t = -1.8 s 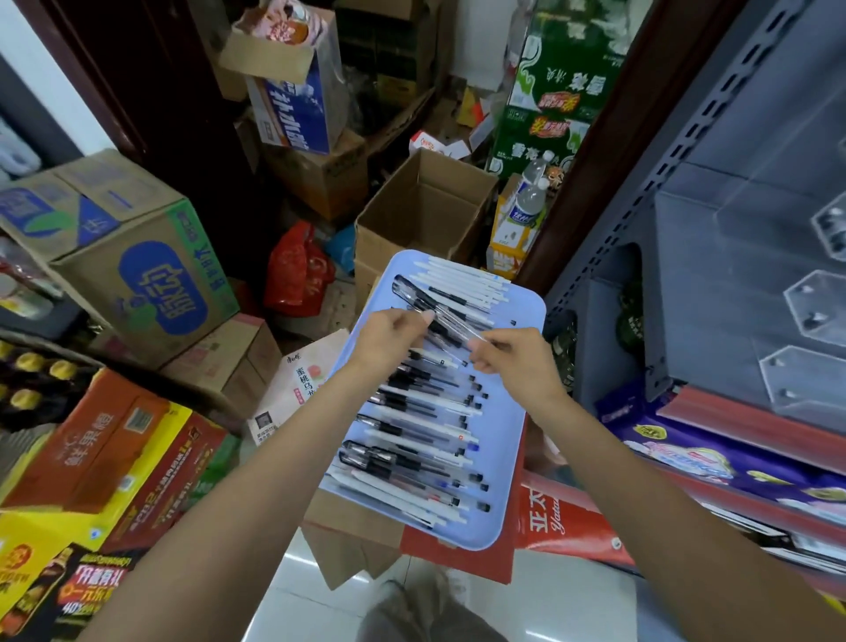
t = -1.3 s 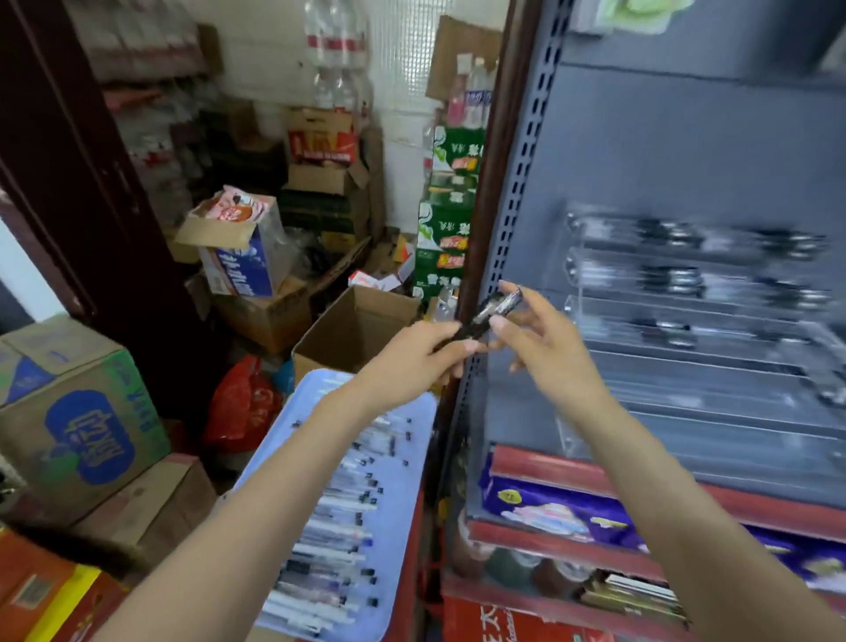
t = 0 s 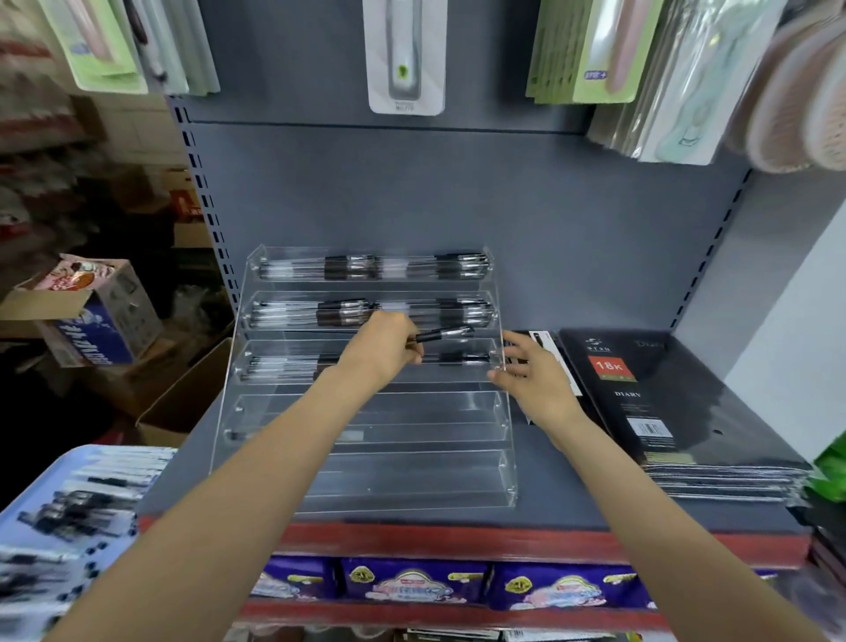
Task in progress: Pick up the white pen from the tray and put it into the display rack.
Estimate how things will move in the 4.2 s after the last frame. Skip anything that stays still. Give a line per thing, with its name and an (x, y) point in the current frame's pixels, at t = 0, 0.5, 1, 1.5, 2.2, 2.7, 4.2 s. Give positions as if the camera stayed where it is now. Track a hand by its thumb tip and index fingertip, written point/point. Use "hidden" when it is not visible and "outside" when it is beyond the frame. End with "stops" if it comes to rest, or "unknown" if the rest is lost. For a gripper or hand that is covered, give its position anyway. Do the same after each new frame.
small bunch of clear pens with black grips: (426, 338) (433, 344) (436, 361) (436, 361) hidden hidden hidden
left hand: (413, 354)/(413, 354) (439, 341)/(432, 335) (426, 356)/(427, 361) (419, 345)/(418, 341) outside (16, 549)/(40, 503) (8, 359)/(14, 386)
right hand: (487, 368)/(497, 326) (489, 370)/(493, 328) (490, 371)/(494, 327) (473, 352)/(472, 308) (6, 492)/(12, 481) (96, 539)/(110, 517) (66, 422)/(66, 418)

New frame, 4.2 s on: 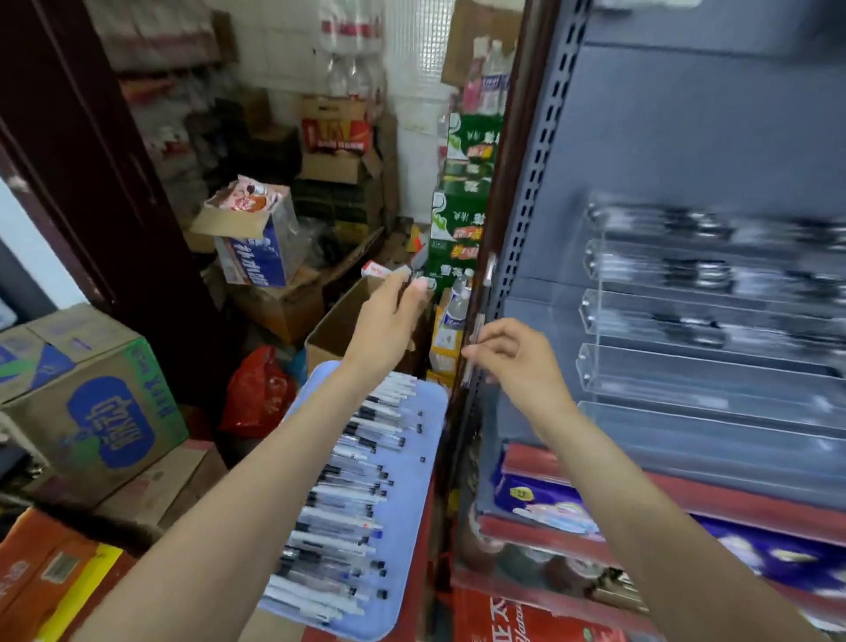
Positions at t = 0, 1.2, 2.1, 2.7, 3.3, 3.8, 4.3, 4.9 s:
clear pen with black grip: (411, 279) (739, 323) outside (795, 331) (796, 336) hidden hidden hidden
clear pen with black grip: (478, 322) (825, 348) hidden hidden hidden hidden hidden hidden
left hand: (423, 280)/(419, 306) (772, 324)/(769, 332) outside (797, 318)/(792, 314) (775, 320)/(779, 321) (737, 312)/(736, 302) (331, 417)/(335, 422) (301, 440)/(320, 423)
right hand: (465, 347)/(476, 344) outside outside outside outside (801, 325)/(784, 298) (377, 423)/(377, 428) (386, 446)/(377, 428)

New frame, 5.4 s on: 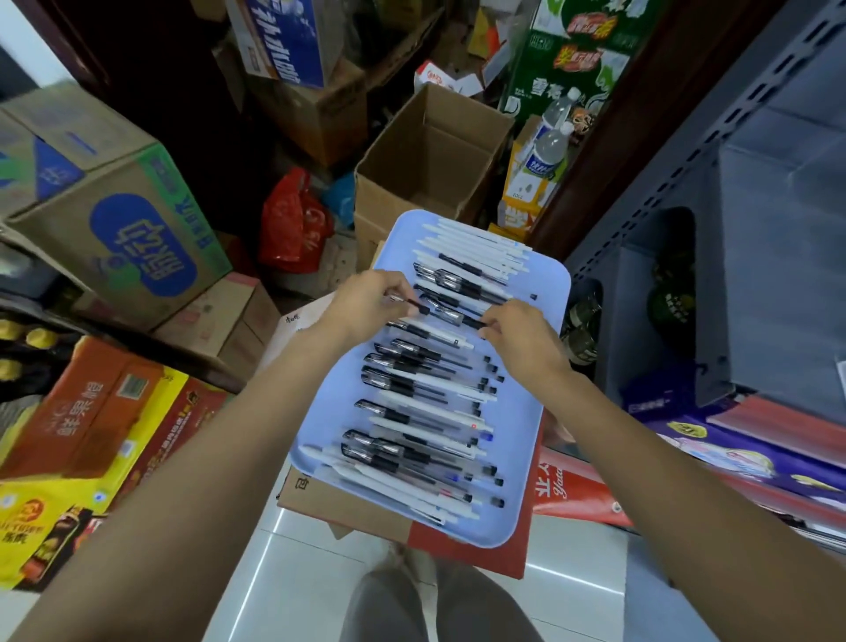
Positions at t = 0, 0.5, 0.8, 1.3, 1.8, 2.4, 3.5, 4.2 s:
clear pen with black grip: (426, 311) (540, 241) outside outside outside outside hidden hidden
clear pen with black grip: (473, 322) (627, 257) outside outside outside outside hidden hidden
left hand: (417, 306)/(413, 304) (574, 191)/(548, 213) outside outside outside outside (815, 228)/(806, 202) (417, 324)/(442, 293)
right hand: (489, 323)/(490, 335) (611, 251)/(631, 251) outside outside outside outside outside (501, 323)/(497, 298)

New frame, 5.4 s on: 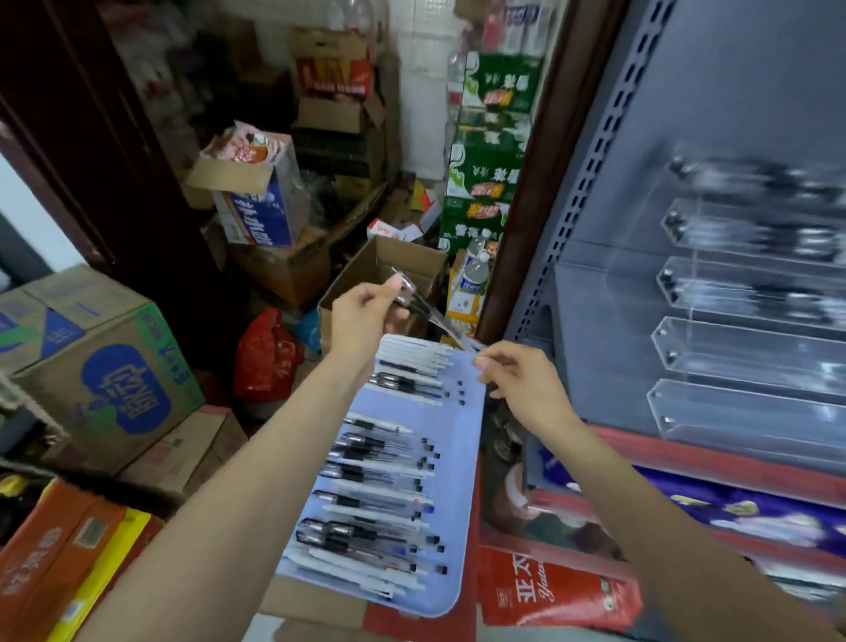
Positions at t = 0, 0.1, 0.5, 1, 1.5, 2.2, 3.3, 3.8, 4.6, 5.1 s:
clear pen with black grip: (431, 314) (459, 313) (695, 271) outside outside outside outside hidden hidden hidden
clear pen with black grip: (438, 312) (463, 312) (675, 271) outside outside outside outside outside hidden hidden
left hand: (397, 279)/(397, 301) (420, 262)/(419, 283) (637, 198)/(644, 201) outside outside outside outside outside outside (404, 363)/(408, 359)
right hand: (477, 356)/(470, 363) (497, 352)/(491, 362) (698, 314)/(707, 264) outside outside outside outside outside outside (466, 370)/(449, 359)

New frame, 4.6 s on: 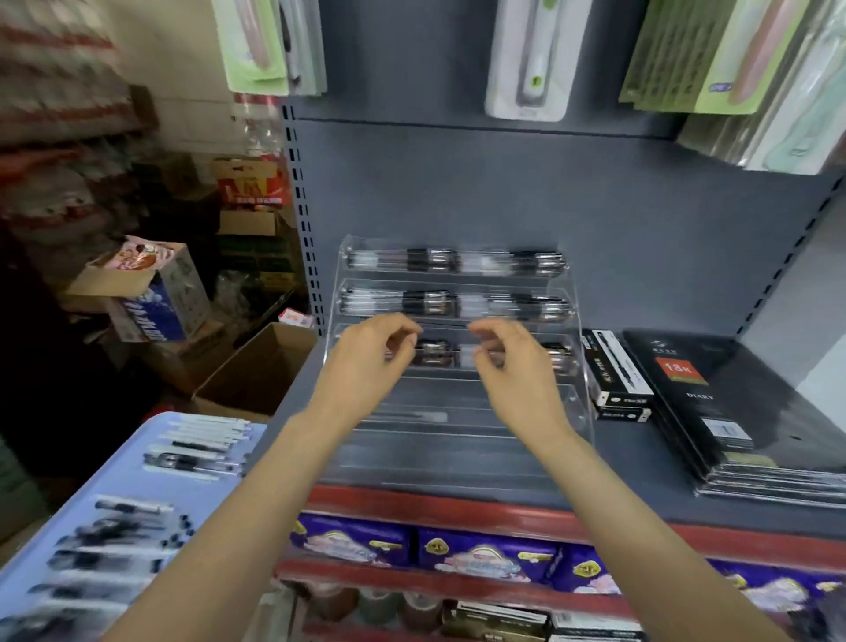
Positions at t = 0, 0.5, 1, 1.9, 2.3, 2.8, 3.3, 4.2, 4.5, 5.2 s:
clear pen with black grip: hidden hidden hidden (189, 484) (150, 455) (174, 361) (332, 348) (520, 340) (511, 350) (505, 347)
clear pen with black grip: hidden hidden hidden (169, 495) (133, 459) (147, 349) (318, 338) (440, 313) (450, 311) (447, 322)
clear pen with black grip: hidden hidden hidden hidden (129, 449) (143, 353) (313, 342) (434, 317) (444, 315) (440, 324)
left hand: (413, 334)/(421, 330) (98, 438)/(110, 434) (136, 486)/(161, 451) (147, 494)/(148, 488) (104, 443)/(105, 448) (171, 350)/(188, 366) (335, 343)/(351, 355) (436, 322)/(437, 332) (448, 319)/(449, 330) (449, 331)/(448, 342)
right hand: (477, 346)/(464, 324) (135, 438)/(133, 430) (194, 487)/(208, 464) (198, 495)/(203, 494) (172, 470)/(176, 478) (172, 391)/(163, 399) (348, 389)/(365, 420) (562, 335)/(547, 330) (568, 346)/(541, 335) (520, 347)/(517, 324)

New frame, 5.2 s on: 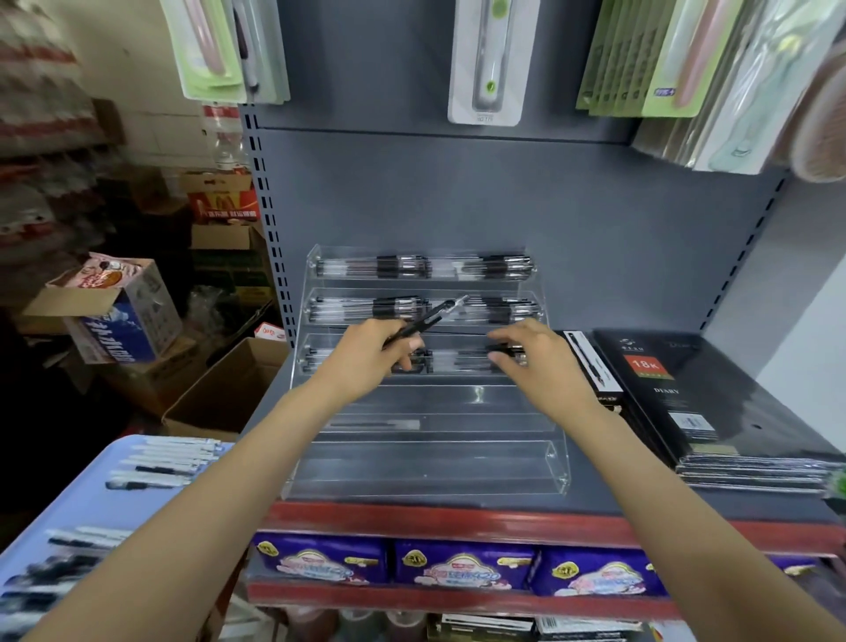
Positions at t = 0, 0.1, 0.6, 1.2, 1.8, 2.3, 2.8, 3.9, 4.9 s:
clear pen with black grip: (416, 327) (420, 336) (397, 343) (372, 356) (373, 361) hidden hidden hidden hidden
clear pen with black grip: (410, 330) (412, 340) (314, 309) (319, 326) (390, 380) (376, 407) (375, 405) hidden hidden
clear pen with black grip: hidden hidden hidden hidden (148, 485) (148, 485) (148, 485) (148, 485) (73, 465)
clear pen with black grip: hidden hidden hidden hidden hidden (168, 471) (168, 471) (168, 471) (145, 437)
left hand: (419, 337)/(419, 347) (420, 348)/(419, 361) (324, 310)/(322, 314) (322, 327)/(326, 321) (343, 380)/(357, 374) (349, 415)/(359, 393) (351, 410)/(359, 385) (78, 505)/(107, 485) (65, 469)/(67, 461)
right hand: (491, 349)/(487, 327) (459, 339)/(452, 324) (438, 329)/(433, 324) (401, 355)/(386, 352) (426, 383)/(417, 376) (409, 403)/(409, 388) (396, 421)/(400, 392) (167, 490)/(184, 464) (165, 467)/(159, 473)

